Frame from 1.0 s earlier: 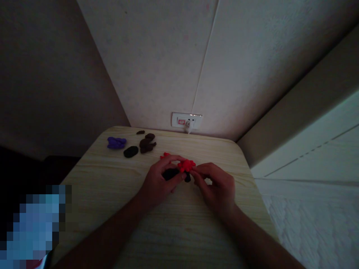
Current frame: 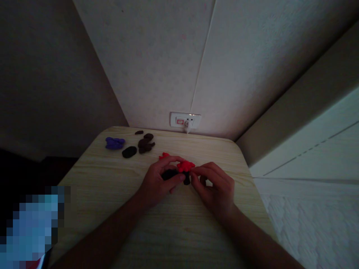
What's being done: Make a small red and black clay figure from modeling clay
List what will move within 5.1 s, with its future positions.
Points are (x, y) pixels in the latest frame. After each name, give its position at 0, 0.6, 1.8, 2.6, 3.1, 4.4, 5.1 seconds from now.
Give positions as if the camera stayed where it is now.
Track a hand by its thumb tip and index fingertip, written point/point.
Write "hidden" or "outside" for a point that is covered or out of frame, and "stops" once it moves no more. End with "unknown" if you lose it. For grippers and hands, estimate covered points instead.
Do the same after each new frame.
left hand: (186, 176)/(185, 163) (187, 175)/(185, 163) (187, 177)/(184, 166) (188, 176)/(182, 164) (189, 176)/(183, 164) (188, 173)/(180, 162) (186, 169)/(177, 159)
right hand: (194, 175)/(190, 173) (195, 174)/(191, 172) (193, 174)/(190, 174) (195, 173)/(191, 172) (194, 174)/(191, 172) (197, 172)/(195, 168) (185, 178)/(187, 172)

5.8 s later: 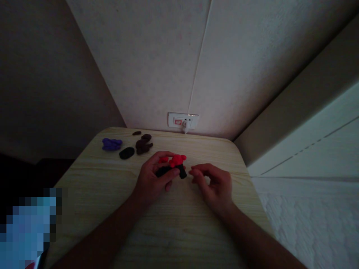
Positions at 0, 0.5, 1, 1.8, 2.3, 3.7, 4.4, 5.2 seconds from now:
red clay flower with dark stem: (178, 163) (174, 159) (177, 160) (175, 159) (175, 159) (174, 157) (175, 157) (173, 155)
small red clay ball: hidden (225, 169) (222, 169) (191, 154) (185, 159) (183, 166) (184, 167) (183, 163)
left hand: (181, 168)/(174, 157) (181, 167)/(171, 153) (181, 166)/(174, 155) (178, 166)/(174, 153) (179, 166)/(173, 152) (177, 162)/(171, 152) (178, 163)/(173, 152) (176, 162)/(170, 151)
right hand: (193, 171)/(191, 173) (282, 175)/(270, 178) (224, 169)/(222, 171) (188, 155)/(191, 152) (183, 160)/(186, 158) (180, 168)/(181, 167) (182, 168)/(183, 169) (182, 167)/(185, 166)

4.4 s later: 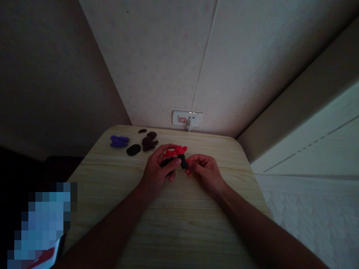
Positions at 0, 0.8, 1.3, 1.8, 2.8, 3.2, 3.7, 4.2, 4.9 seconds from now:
small red clay ball: (188, 162) (187, 159) (188, 157) (188, 158) (186, 160) (187, 158) (187, 159) (191, 156) (196, 155)
right hand: (186, 163)/(187, 165) (186, 162)/(189, 161) (189, 158)/(187, 157) (189, 158)/(189, 160) (184, 164)/(187, 161) (186, 161)/(186, 157) (186, 161)/(187, 160) (191, 158)/(188, 155) (195, 161)/(194, 156)

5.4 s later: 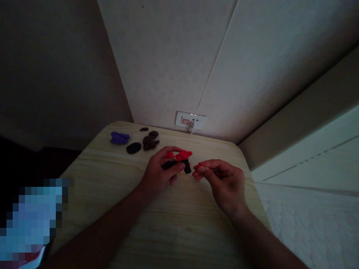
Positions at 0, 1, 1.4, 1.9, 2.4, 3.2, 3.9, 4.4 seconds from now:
red clay flower with dark stem: (184, 158) (189, 164) (189, 165) (188, 163) (184, 157) (181, 152) (186, 157) (198, 154)
left hand: (187, 163)/(181, 153) (191, 170)/(189, 158) (192, 172)/(189, 159) (191, 169)/(189, 158) (187, 163)/(182, 152) (185, 159)/(179, 148) (186, 163)/(184, 152) (178, 156)/(173, 144)
right hand: (197, 167)/(199, 168) (201, 168)/(194, 166) (202, 169)/(191, 166) (199, 168)/(192, 163) (200, 166)/(198, 166) (175, 180)/(176, 174) (186, 169)/(188, 159) (195, 159)/(196, 157)

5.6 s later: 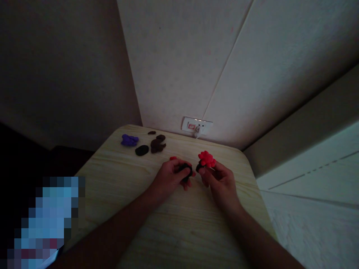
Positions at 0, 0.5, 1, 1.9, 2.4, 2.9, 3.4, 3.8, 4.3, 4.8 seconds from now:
red clay flower with dark stem: (206, 161) (199, 167) (200, 166) (206, 164) (202, 167) (200, 169) (201, 167) (202, 165) (201, 164) (201, 162)
left hand: (195, 169)/(191, 167) (197, 180)/(196, 163) (194, 178)/(200, 167) (194, 171)/(195, 166) (195, 175)/(195, 170) (195, 174)/(195, 168) (193, 171)/(195, 165) (191, 170)/(195, 164) stops
right hand: (199, 169)/(199, 166) (190, 175)/(192, 173) (194, 171)/(196, 168) (197, 171)/(197, 166) (193, 175)/(194, 170) (192, 176)/(193, 172) (196, 173)/(196, 167) (197, 171)/(195, 167) stops

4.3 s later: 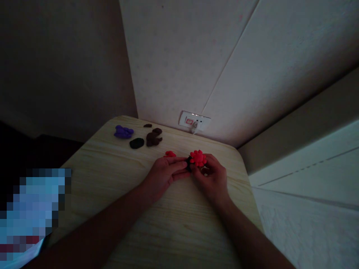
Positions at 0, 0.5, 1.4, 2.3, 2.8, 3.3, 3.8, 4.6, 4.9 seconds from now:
red clay flower with dark stem: (197, 159) (198, 158) (196, 155) (208, 148) (227, 145) (223, 148) (225, 148) (227, 153) (228, 153)
black clay base: (190, 164) (189, 162) (190, 161) (202, 154) (221, 151) (218, 152) (220, 153) (220, 154) (221, 156)
left hand: (187, 164)/(191, 160) (186, 163)/(190, 159) (185, 161)/(189, 158) (188, 161)/(188, 161) (193, 166)/(191, 164) (194, 168)/(193, 168) (197, 170)/(196, 169) (196, 171)/(196, 171) (196, 172)/(196, 172)
right hand: (192, 165)/(191, 161) (193, 164)/(193, 161) (186, 170)/(192, 160) (198, 159)/(204, 154) (219, 155)/(222, 149) (217, 155)/(217, 150) (219, 156)/(221, 149) (219, 159)/(222, 152) (220, 160)/(223, 152)

